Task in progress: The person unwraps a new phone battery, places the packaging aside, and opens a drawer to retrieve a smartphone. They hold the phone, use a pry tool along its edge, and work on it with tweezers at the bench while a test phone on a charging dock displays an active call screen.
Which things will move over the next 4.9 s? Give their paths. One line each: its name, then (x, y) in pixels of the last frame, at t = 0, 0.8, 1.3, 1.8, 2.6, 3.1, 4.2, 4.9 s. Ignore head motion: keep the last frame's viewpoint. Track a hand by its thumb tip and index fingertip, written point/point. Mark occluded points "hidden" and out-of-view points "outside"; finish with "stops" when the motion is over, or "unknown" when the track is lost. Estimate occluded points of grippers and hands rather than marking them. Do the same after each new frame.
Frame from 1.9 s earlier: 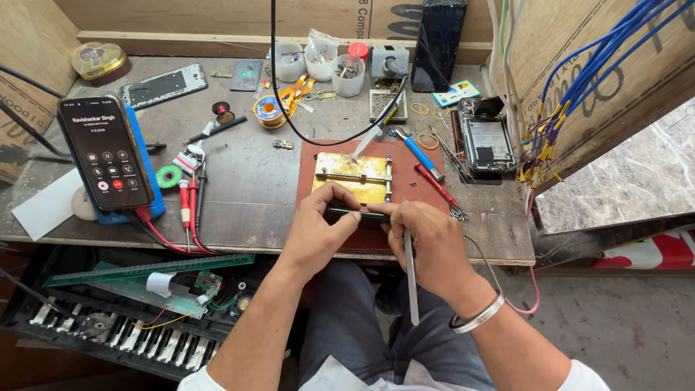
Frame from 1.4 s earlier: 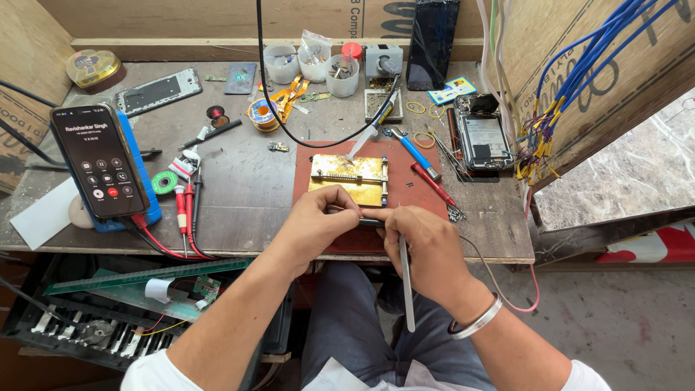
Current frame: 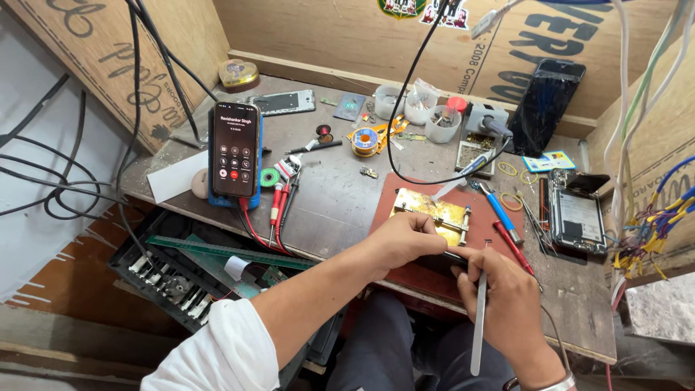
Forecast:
black smartphone: (447, 258) (448, 267) (430, 253) (433, 257) (424, 254) stops
metal tweezers: (480, 315) (528, 320) (467, 307) (461, 270) (444, 269) (441, 271) stops
left hand: (443, 246)/(431, 244) (430, 248)/(421, 247) (420, 243)/(411, 243) (433, 240)/(420, 238) (426, 240)/(414, 238) stops
right hand: (461, 274)/(478, 276) (492, 277)/(523, 288) (446, 255)/(471, 258) (458, 230)/(467, 235) (443, 242)/(451, 236) stops

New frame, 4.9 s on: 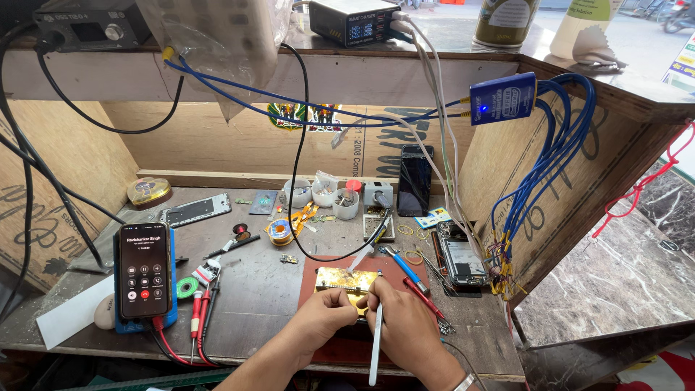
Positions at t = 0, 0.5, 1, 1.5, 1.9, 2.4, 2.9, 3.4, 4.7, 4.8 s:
left hand: (357, 315)/(347, 314) (355, 314)/(347, 314) (355, 315)/(346, 316) (347, 320)/(339, 322) (341, 322)/(339, 324) (345, 319)/(341, 322) (349, 319)/(343, 320) stops

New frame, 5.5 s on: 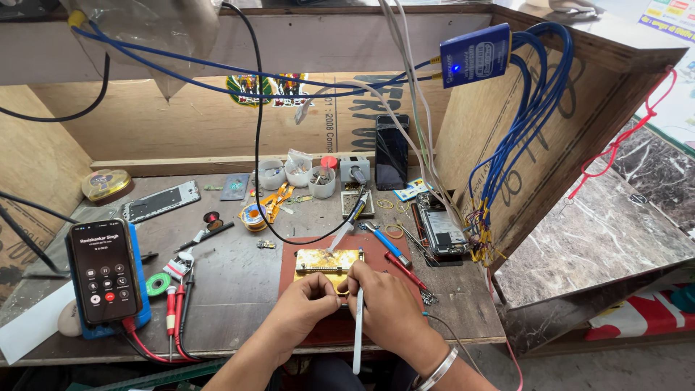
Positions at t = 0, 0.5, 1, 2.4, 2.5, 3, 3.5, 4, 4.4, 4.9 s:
black smartphone: (343, 310) (342, 309) (345, 307) (360, 304) (361, 304) (362, 309) (366, 301) stops
metal tweezers: (358, 328) (359, 328) (366, 324) (400, 313) (400, 316) (406, 320) (410, 304) (409, 301) stops
left hand: (338, 299)/(332, 299) (338, 299)/(331, 298) (344, 298)/(337, 299) (232, 360)/(226, 358) (229, 372)/(221, 367) outside outside outside outside outside
right hand: (351, 294)/(356, 287) (349, 294)/(356, 287) (357, 290)/(359, 284) (374, 278)/(385, 279) (375, 279)/(386, 281) (379, 281)/(391, 285) (380, 268)/(388, 268) stops

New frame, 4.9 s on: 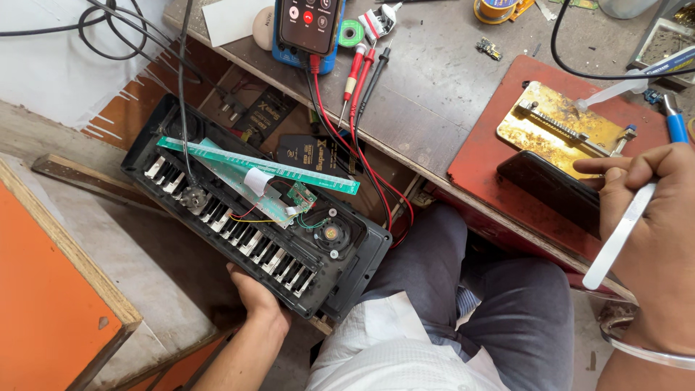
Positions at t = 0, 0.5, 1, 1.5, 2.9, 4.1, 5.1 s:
black smartphone: (556, 191) (552, 185) (537, 187) (541, 191) (553, 195) (554, 202) (539, 194)
metal tweezers: (623, 228) (615, 224) (586, 235) (571, 237) (591, 236) (673, 334) (534, 276)
opened black toy keyboard: (255, 210) (352, 192) stops
wooden drawer: (291, 161) (307, 149) stops
left hand: (230, 259)/(269, 240) (239, 276)/(246, 269) (500, 202)/(503, 158) (540, 203)/(543, 156) (549, 197)/(548, 173) (528, 185)/(521, 166) (533, 198)/(539, 182)
right hand: (614, 165)/(631, 174) (610, 161)/(624, 171) (590, 179)/(607, 181) (577, 184)/(595, 185) (599, 184)/(616, 186) (692, 242)/outside (553, 206)/(581, 244)

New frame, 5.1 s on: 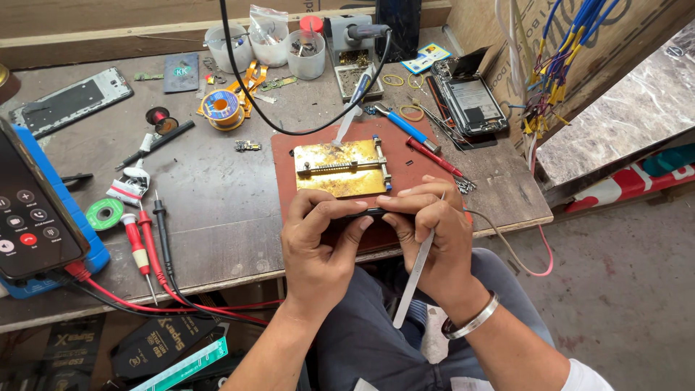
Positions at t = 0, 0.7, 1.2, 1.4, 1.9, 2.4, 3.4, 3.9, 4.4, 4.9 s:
black smartphone: (369, 213) (381, 213) (379, 213) (378, 213) (377, 213) (380, 216) (385, 222) (386, 221) (385, 220) (381, 218)
metal tweezers: (417, 272) (510, 281) (510, 260) (514, 259) (511, 243) (557, 231) (465, 148) (464, 147) (472, 148) (477, 215)
tiny black phone part: (408, 163) (408, 163) (408, 163) (408, 163) (408, 163) (408, 163) (408, 163) (408, 162) (413, 155) (376, 202)
left hand: (369, 218)/(361, 206) (366, 212)/(354, 195) (365, 212)/(347, 192) (366, 214)/(348, 194) (364, 211)/(349, 194) (362, 219)/(348, 209) (353, 211)/(344, 220) (353, 210)/(346, 218) (354, 210)/(349, 217) (359, 211)/(351, 194)
right hand: (386, 213)/(420, 226) (479, 235)/(493, 226) (470, 210)/(477, 201) (461, 210)/(478, 200) (444, 213)/(456, 199) (505, 191)/(515, 186) (429, 159)/(428, 152) (426, 163)/(429, 156) (429, 160)/(426, 147) (417, 216)/(420, 201)

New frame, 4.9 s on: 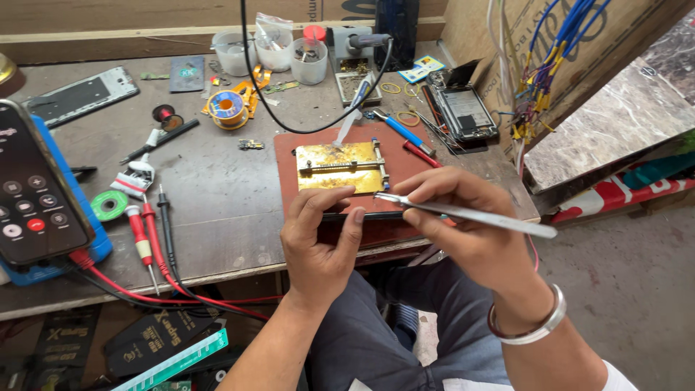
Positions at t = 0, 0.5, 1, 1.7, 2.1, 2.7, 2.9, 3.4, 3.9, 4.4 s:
black smartphone: (378, 216) (373, 219) (372, 221) (376, 219) (377, 221) (377, 221) (377, 221) (367, 218) (357, 220) (365, 217)
metal tweezers: (469, 214) (440, 229) (436, 238) (439, 238) (440, 239) (437, 243) (436, 243) (424, 238) (408, 243) (424, 214)
tiny black phone part: (377, 194) (356, 201) (354, 202) hidden hidden hidden hidden hidden hidden hidden
left hand: (357, 209)/(350, 193) (361, 207)/(352, 205) (358, 208)/(352, 206) (360, 207)/(353, 204) (365, 207)/(361, 206) (365, 206)/(359, 204) (363, 208)/(358, 206) (357, 206)/(351, 203) (347, 209)/(340, 206) (356, 213)/(339, 204)
right hand: (413, 215)/(416, 200) (391, 224)/(393, 212) (386, 231)/(393, 219) (391, 229)/(396, 217) (395, 227)/(399, 216) (396, 230)/(398, 223) (395, 228)/(397, 221) (386, 221)/(387, 211) (374, 227)/(375, 217) (391, 197)/(393, 184)

